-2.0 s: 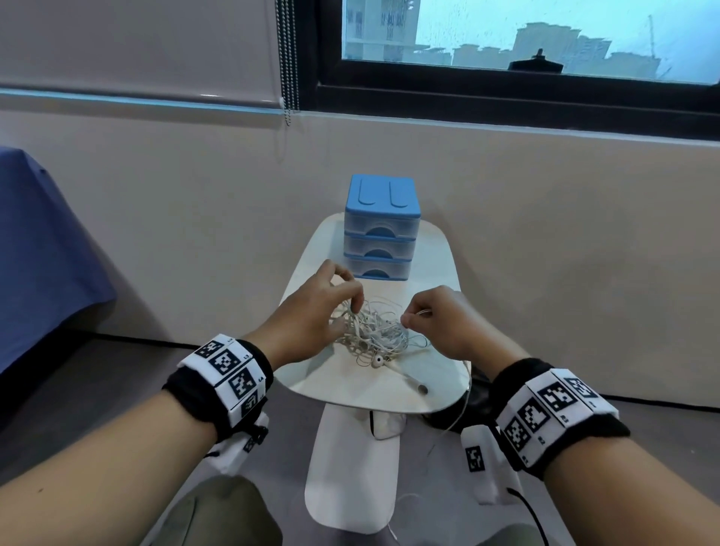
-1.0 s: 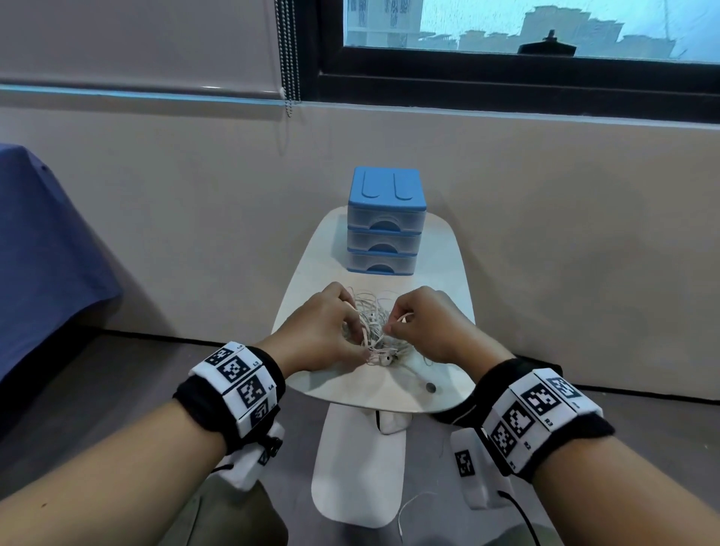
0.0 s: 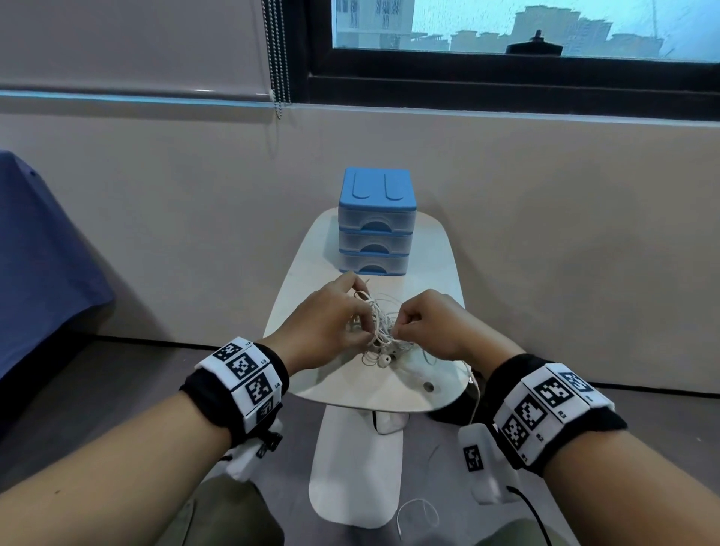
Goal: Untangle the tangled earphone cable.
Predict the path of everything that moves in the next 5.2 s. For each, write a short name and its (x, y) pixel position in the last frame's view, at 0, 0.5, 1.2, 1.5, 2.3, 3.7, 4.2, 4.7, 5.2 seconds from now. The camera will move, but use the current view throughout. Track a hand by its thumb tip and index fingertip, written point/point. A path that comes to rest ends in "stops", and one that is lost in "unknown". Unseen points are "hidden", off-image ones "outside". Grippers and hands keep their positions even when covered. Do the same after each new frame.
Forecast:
left hand: (370, 339)/(369, 336) (379, 337)/(382, 338) (390, 311)/(385, 316) (386, 312)/(383, 315) (357, 335)/(363, 332) (378, 324)/(379, 330) (377, 319)/(377, 312) (373, 237)/(370, 246) (389, 262)/(393, 271)
right hand: (394, 331)/(403, 337) (388, 338)/(397, 344) (395, 340)/(398, 344) (395, 337)/(396, 339) (387, 327)/(395, 332) (391, 341)/(390, 338) (396, 322)/(397, 331) (384, 278)/(384, 288) (379, 217)/(383, 227)

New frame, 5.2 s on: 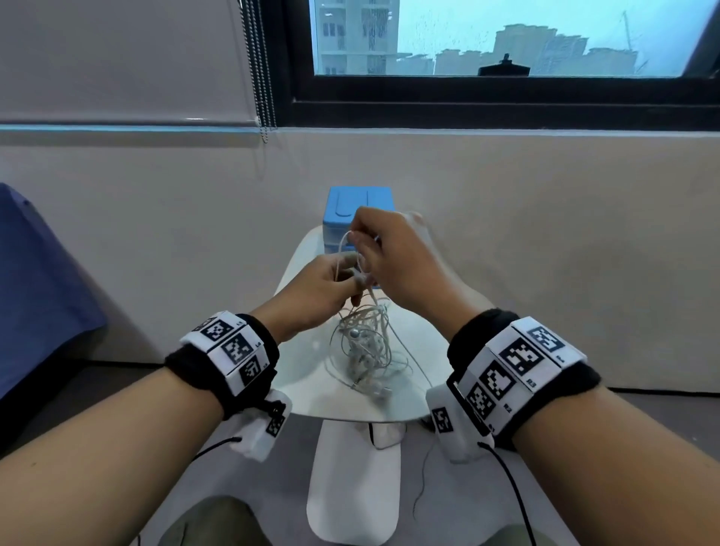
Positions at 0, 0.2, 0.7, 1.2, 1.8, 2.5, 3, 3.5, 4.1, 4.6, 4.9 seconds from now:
tangled bundle of white earphones: (364, 343) (361, 341) (361, 347) (363, 349) (367, 353) (375, 354) (368, 359) (363, 359) (368, 367) (369, 361) (372, 359)
left hand: (369, 276)/(372, 285) (363, 266)/(367, 282) (336, 202)/(353, 210) (363, 254)/(356, 221) (369, 270)/(374, 280) (383, 256)/(390, 277) (370, 295)/(377, 314) (355, 282)/(355, 289) (370, 329)/(366, 322) (354, 339)/(357, 319) (362, 325)/(361, 323)
right hand: (356, 234)/(360, 244) (359, 235)/(363, 240) (363, 295)/(362, 304) (366, 213)/(367, 252) (370, 250)/(365, 255) (380, 176)/(370, 194) (462, 145)/(449, 148) (459, 326)/(454, 311) (380, 315)/(382, 321) (384, 315)/(382, 322) (382, 323)/(385, 329)

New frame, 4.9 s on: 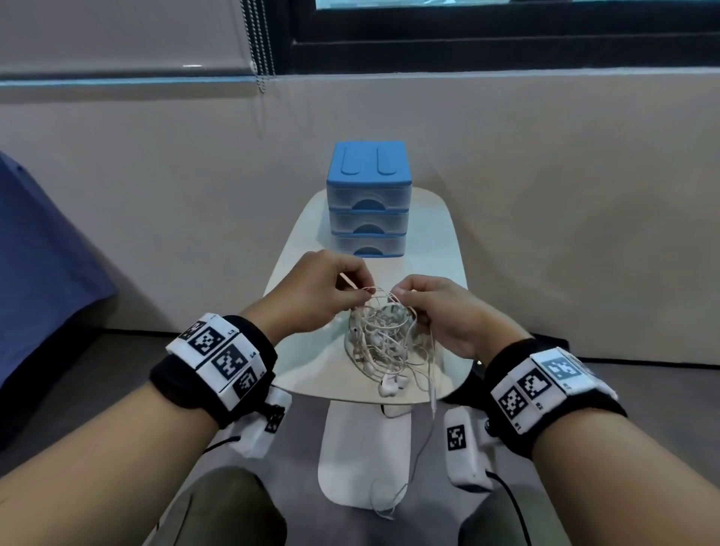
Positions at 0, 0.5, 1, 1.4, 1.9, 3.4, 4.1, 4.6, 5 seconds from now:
tangled bundle of white earphones: (381, 334) (375, 346) (364, 333) (353, 308) (364, 350) (368, 355) (360, 349) (352, 352) (353, 354)
single white earphone cable: hidden hidden hidden hidden (373, 207) (405, 227) (476, 179) (459, 266) (481, 260)
left hand: (370, 297)/(369, 294) (379, 308)/(383, 287) (372, 275)/(379, 251) (345, 204)/(330, 194) (392, 294)/(390, 301) (397, 296)/(388, 302) (392, 292)/(384, 301) (384, 285)/(371, 298) (386, 294)/(374, 301)
right hand: (393, 295)/(397, 302) (375, 305)/(377, 313) (377, 254)/(376, 252) (379, 292)/(378, 299) (362, 195)/(364, 204) (402, 180)/(402, 217) (545, 52)/(514, 97) (443, 250)/(466, 245) (494, 262)/(506, 255)

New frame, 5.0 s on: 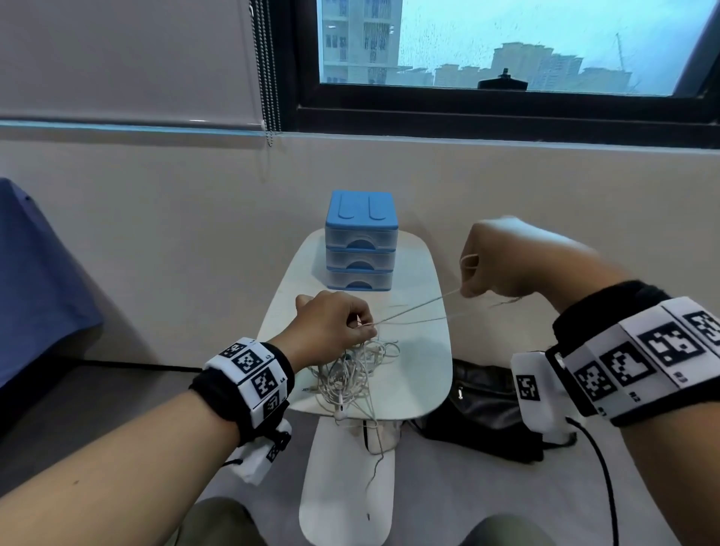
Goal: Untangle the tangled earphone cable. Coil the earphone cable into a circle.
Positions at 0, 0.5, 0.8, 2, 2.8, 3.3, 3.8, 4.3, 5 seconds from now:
single white earphone cable: (456, 293) (465, 178) (511, 239) (543, 118) (389, 340) (409, 307) (409, 312) (420, 291) (389, 233)
left hand: (376, 322)/(365, 328) (379, 328)/(368, 332) (380, 324)/(376, 331) (374, 329)/(362, 344) (372, 305)/(358, 329) (360, 346)/(358, 325) (361, 349)/(355, 345) (343, 346)/(357, 339) (359, 209)/(372, 241)
right hand: (466, 295)/(475, 289) (474, 124)/(473, 158) (498, 109)/(518, 134) (562, 47)/(558, 80) (361, 321)/(359, 306) (401, 262)/(401, 271) (403, 269)/(397, 277) (418, 239)/(409, 250) (393, 237)/(414, 257)

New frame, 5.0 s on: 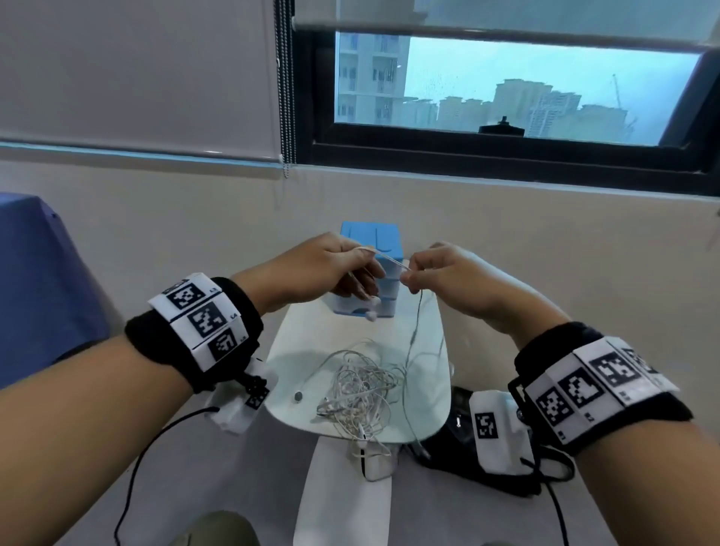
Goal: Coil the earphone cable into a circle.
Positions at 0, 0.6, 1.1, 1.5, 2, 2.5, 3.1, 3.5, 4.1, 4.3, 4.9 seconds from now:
single white earphone cable: (396, 270) (379, 179) (373, 183) (379, 198) (405, 207) (413, 222) (379, 241) (371, 257) (355, 313) stops
left hand: (370, 249)/(380, 276) (326, 210)/(339, 218) (418, 235)/(403, 228) (412, 239)/(410, 263) (356, 217)/(356, 253) (369, 197)/(368, 230) (388, 178)/(384, 188) (313, 242)/(313, 216) (309, 321)/(316, 321) (308, 317)/(310, 317) (313, 317)/(321, 303)
right hand: (400, 275)/(417, 293) (441, 165)/(438, 198) (367, 117)/(376, 147) (379, 129)/(391, 147) (465, 210)/(466, 151) (518, 278)/(491, 187) (370, 286)/(360, 270) (433, 273)/(432, 288) (391, 328)/(393, 319) (412, 322)/(406, 317) (415, 320)/(412, 319)

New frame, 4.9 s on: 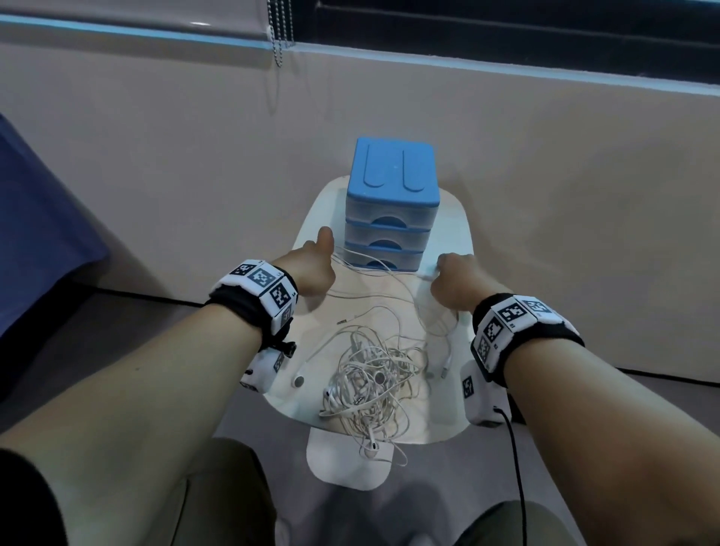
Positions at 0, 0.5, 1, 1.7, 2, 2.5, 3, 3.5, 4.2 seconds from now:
tangled bundle of white earphones: (372, 383) (372, 387) (375, 386) (377, 380) (370, 366) (367, 348) (383, 354) (397, 364) (389, 360)
single white earphone cable: (374, 274) (370, 295) stops
left hand: (318, 272)/(328, 253) (364, 331)/(375, 322) (371, 379)/(386, 338) (370, 338)/(383, 336) (363, 319)/(381, 321) (350, 319)/(369, 323) (351, 295)/(374, 294) (396, 372)/(395, 349) (378, 354)/(381, 350)
right hand: (446, 279)/(441, 274) (428, 325)/(407, 315) (402, 373)/(404, 364) (407, 339)/(400, 353) (398, 352)/(397, 341) (413, 367)/(402, 347) (412, 335)/(411, 342) (443, 345)/(435, 335) (418, 387)/(428, 388)

